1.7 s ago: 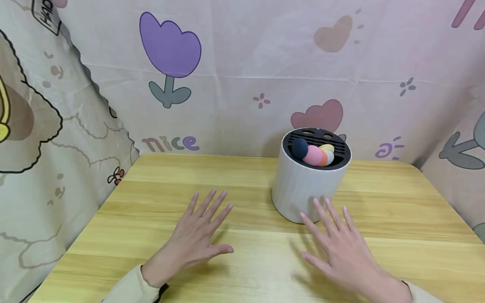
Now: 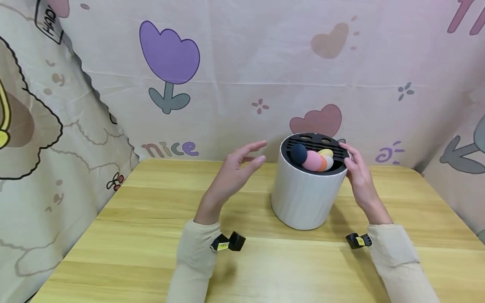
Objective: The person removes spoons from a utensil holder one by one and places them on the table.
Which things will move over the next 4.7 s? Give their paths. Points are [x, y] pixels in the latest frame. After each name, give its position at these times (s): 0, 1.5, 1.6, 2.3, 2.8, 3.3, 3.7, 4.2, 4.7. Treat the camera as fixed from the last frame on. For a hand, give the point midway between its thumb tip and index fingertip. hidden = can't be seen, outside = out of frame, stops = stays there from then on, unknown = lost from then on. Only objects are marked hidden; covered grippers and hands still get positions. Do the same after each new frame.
dark navy spoon: [299, 153] [301, 154] [301, 154] [299, 147] [300, 130] [298, 110] [287, 107] [278, 118] [266, 141]
left hand: [262, 150] [294, 150] [292, 150] [289, 144] [290, 126] [286, 106] [274, 103] [262, 121] [253, 139]

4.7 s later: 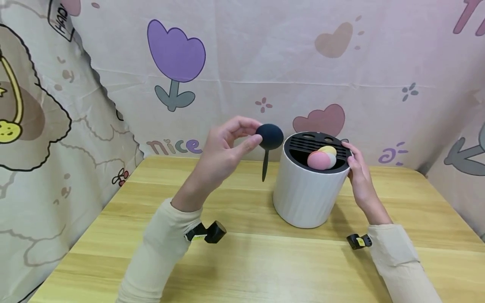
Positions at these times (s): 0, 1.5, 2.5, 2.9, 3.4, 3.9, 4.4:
dark navy spoon: [270, 137] [253, 180] [243, 179] [244, 183] [245, 191] [248, 195] [249, 195]
left hand: [257, 134] [250, 178] [239, 175] [238, 182] [240, 188] [243, 193] [244, 193]

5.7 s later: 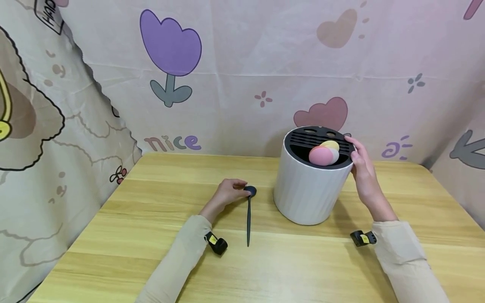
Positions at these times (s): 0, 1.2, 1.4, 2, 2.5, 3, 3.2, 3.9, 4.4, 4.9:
pink spoon: [320, 156] [320, 156] [320, 156] [322, 156] [322, 157] [320, 156] [319, 154] [311, 140] [298, 132] [296, 111]
left hand: [244, 189] [282, 157] [297, 154] [316, 155] [315, 156] [311, 156] [310, 153] [304, 139] [292, 137] [290, 107]

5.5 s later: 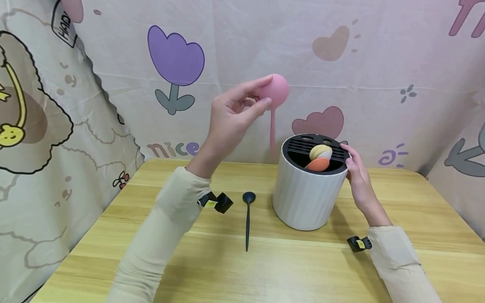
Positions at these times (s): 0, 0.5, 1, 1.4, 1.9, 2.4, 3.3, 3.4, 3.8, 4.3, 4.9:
pink spoon: [275, 90] [261, 117] [244, 151] [237, 169] [228, 179] [230, 185] [232, 195] stops
left hand: [265, 89] [253, 119] [239, 152] [232, 169] [222, 179] [224, 186] [226, 195] stops

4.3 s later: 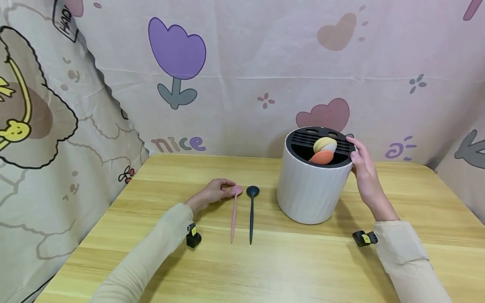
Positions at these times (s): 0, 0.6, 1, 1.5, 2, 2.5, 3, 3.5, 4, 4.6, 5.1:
pink spoon: [236, 191] [238, 191] [237, 191] [231, 238] stops
orange spoon: [322, 157] [322, 157] [322, 157] [322, 157] [322, 157] [322, 157] [323, 158] [324, 158] [323, 157] [315, 152] [312, 146]
left hand: [231, 190] [230, 189] [230, 188] [230, 182] [247, 166] [300, 157] [312, 156] [316, 158] [312, 158] [309, 155] [305, 149]

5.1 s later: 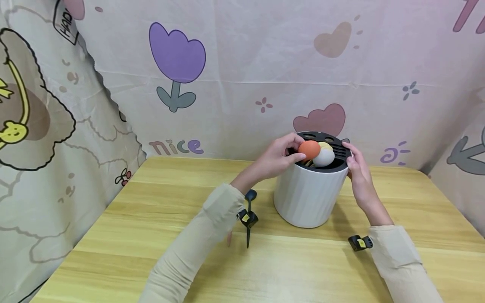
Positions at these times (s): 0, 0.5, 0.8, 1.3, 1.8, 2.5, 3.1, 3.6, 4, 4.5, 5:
orange spoon: [309, 150] [305, 141] [301, 139] [302, 130] [290, 100] [281, 84] [268, 111] [246, 146] [237, 160] [222, 175] [216, 186]
left hand: [302, 153] [301, 139] [297, 139] [295, 129] [285, 101] [272, 84] [260, 111] [238, 147] [229, 161] [214, 176] [208, 187]

